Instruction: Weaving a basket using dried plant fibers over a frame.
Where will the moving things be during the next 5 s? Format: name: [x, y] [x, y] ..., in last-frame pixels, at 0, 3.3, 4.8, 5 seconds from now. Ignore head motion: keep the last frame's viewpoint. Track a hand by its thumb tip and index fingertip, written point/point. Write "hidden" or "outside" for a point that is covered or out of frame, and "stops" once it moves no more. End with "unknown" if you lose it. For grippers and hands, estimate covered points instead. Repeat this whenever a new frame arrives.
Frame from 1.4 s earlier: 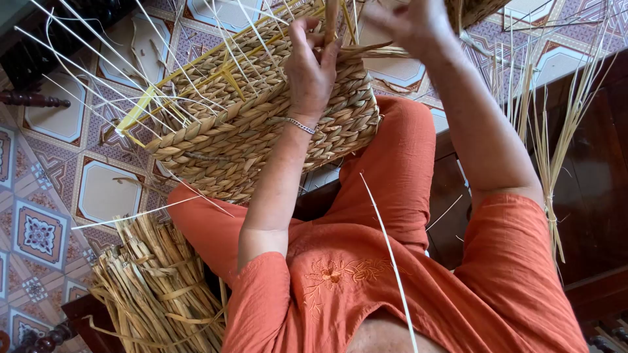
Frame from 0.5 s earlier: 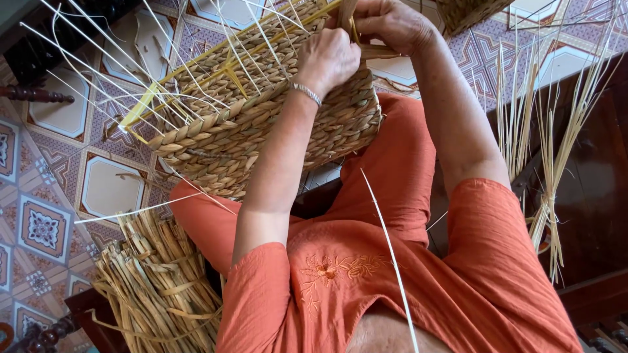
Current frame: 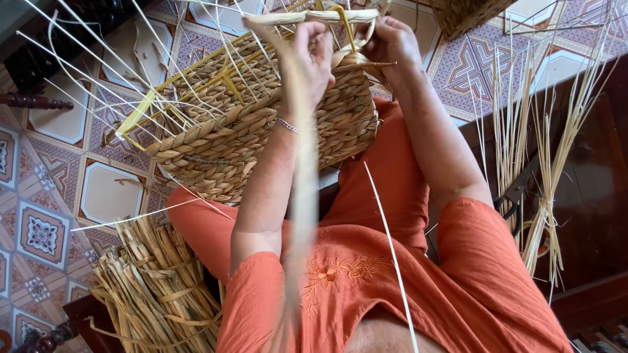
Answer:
woven basket on yellow frame: [261, 110] [261, 106] [264, 101] [270, 99]
long dried fiber strand: [294, 88] [373, 17] [366, 23] [375, 22]
dried fiber strand: [368, 63] [388, 60] hidden hidden
left hand: [330, 35]/[327, 30] [344, 44]/[345, 33] [364, 38]/[357, 30] [363, 35]/[356, 34]
right hand: [376, 18]/[369, 22] outside [486, 72]/[491, 55] [490, 77]/[496, 60]

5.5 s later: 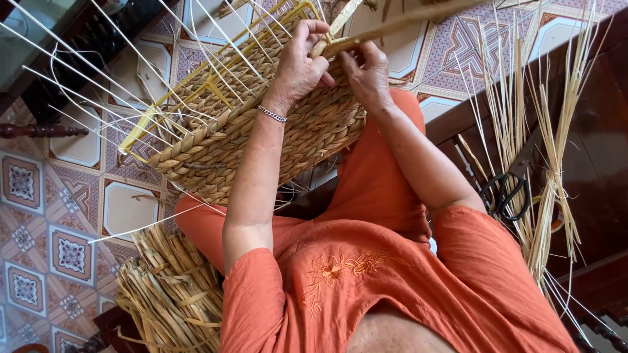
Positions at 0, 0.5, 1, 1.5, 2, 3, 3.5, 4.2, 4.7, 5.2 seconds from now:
woven basket on yellow frame: [255, 113] [252, 110] [256, 105] [255, 113] [255, 112] [245, 118] [248, 118] [240, 117] [230, 124] [234, 120]
long dried fiber strand: [343, 18] [361, 5] outside [271, 32] [238, 95] [309, 162] [323, 155] [341, 158] [319, 161] [282, 159]
dried fiber strand: [412, 20] [437, 33] [438, 37] outside [367, 5] hidden hidden [296, 45] [274, 97] [258, 110]
left hand: [323, 60]/[324, 30] [344, 1]/outside [352, 16]/[355, 6] [310, 23]/[316, 25] [298, 30]/[312, 30] [300, 48]/[298, 34] [310, 32]/[296, 33] [333, 86]/[331, 71] [285, 111]/[276, 108] [228, 154]/[255, 141]
right hand: [344, 52]/[344, 49] [341, 54]/[339, 49] [340, 53]/[344, 46] [339, 41]/[339, 22] [340, 25]/[341, 24] [321, 26]/[314, 27] [319, 23]/[308, 40] [302, 38]/[315, 31] [328, 74]/[317, 69] [304, 61]/[292, 50]

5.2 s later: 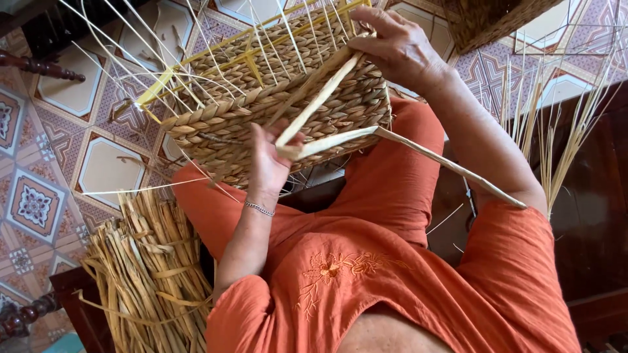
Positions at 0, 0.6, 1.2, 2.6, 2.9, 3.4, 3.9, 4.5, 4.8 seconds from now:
long dried fiber strand: [309, 147] [311, 66] [325, 134] [231, 147] [267, 136] [326, 95] [315, 78] [332, 78] [314, 131]
dried fiber strand: [299, 93] [294, 80] [288, 67] [266, 51] [248, 72] [238, 117] [194, 57] [279, 39] [239, 103]
left hand: [258, 128]/[286, 122] [361, 39]/[351, 38] [321, 69]/[320, 46] [346, 34]/[337, 42] [335, 81]/[340, 77] [293, 87]/[298, 76] [287, 66]/[288, 59] [324, 71]/[324, 73] [324, 80]/[317, 70]
right hand: [358, 59]/[352, 44] [376, 51]/[368, 35] [364, 50]/[362, 49] [356, 46]/[355, 43] [348, 46]/[348, 44] [342, 38]/[348, 25] [337, 61]/[335, 53] [338, 50]/[338, 47] [330, 59]/[334, 58]

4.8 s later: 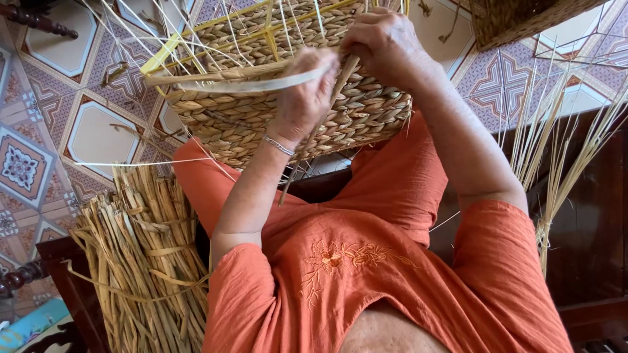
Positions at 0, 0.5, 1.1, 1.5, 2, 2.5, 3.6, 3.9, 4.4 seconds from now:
long dried fiber strand: [322, 118] [326, 97] [225, 121] [230, 140] [310, 108] [313, 90] [296, 131] [302, 112] [245, 100]
dried fiber strand: [245, 80] [315, 65] [315, 12] [317, 16] [222, 74] [297, 70] [237, 66] [215, 106] [286, 72]
left hand: [339, 64]/[333, 52] [303, 92]/[313, 69] [325, 31]/[318, 9] [327, 21]/[328, 16] [293, 64]/[284, 48] [304, 117]/[290, 107] [316, 85]/[310, 66] [277, 76]/[275, 67] [278, 76]/[275, 66]
right hand: [346, 42]/[351, 40] [351, 26]/[346, 10] [346, 38]/[345, 35] [353, 31]/[349, 27] [330, 49]/[335, 50] [328, 36]/[323, 29] [321, 48]/[321, 48] [317, 42]/[321, 39] [313, 45]/[308, 38]

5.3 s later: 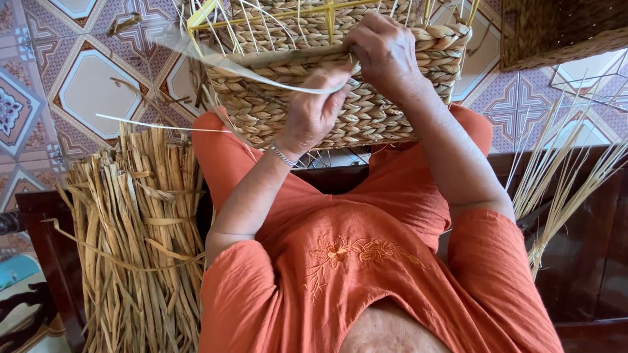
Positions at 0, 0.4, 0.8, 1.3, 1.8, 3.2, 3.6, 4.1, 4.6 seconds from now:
long dried fiber strand: [265, 80] [328, 93] [310, 78] [339, 14] [353, 10] [380, 65] [397, 50] [344, 27] [331, 28]
dried fiber strand: [275, 57] [317, 56] [290, 65] [300, 77] [308, 86] [313, 87] stops
left hand: [345, 84]/[342, 71] [293, 66]/[295, 58] [290, 85]/[278, 90] [330, 30]/[332, 21] [330, 34]/[332, 34] [318, 51]/[315, 53] [329, 46]/[311, 40] [295, 62]/[298, 56] [300, 58]/[296, 59]
right hand: [353, 40]/[353, 43] [350, 32]/[357, 31] [340, 44]/[339, 34] [346, 29]/[352, 18] [344, 40]/[351, 41] [355, 19]/[354, 14] [358, 19]/[358, 20] [346, 31]/[350, 32] [467, 6]/[476, 1]

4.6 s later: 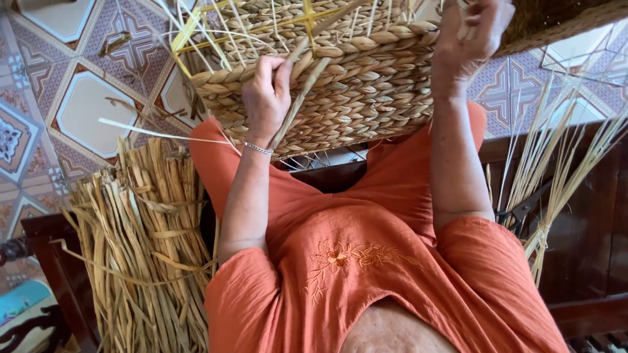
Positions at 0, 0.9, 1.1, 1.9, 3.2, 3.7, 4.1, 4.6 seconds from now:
woven basket on yellow frame: [316, 74] [319, 73] [318, 75] [317, 74] [338, 55] [333, 65] [332, 70] [329, 71]
long dried fiber strand: [319, 29] [301, 51] [297, 52] [259, 50] [233, 63] [187, 89] [200, 124] [298, 97]
dried fiber strand: [299, 100] [299, 100] [299, 100] [299, 100] [299, 100] [299, 100] [275, 24] [248, 67]
left hand: [290, 62]/[286, 63] [279, 70]/[274, 71] [282, 67]/[278, 71] [238, 70]/[229, 67] [177, 73]/[190, 65] [276, 27]/[278, 21] [306, 26]/[301, 30] [277, 66]/[266, 47]
right hand: outside [445, 7]/[434, 23] [432, 19]/[429, 24] [448, 19]/[444, 33] outside [328, 54]/[314, 40] [328, 39]/[322, 31] [314, 49]/[304, 41]

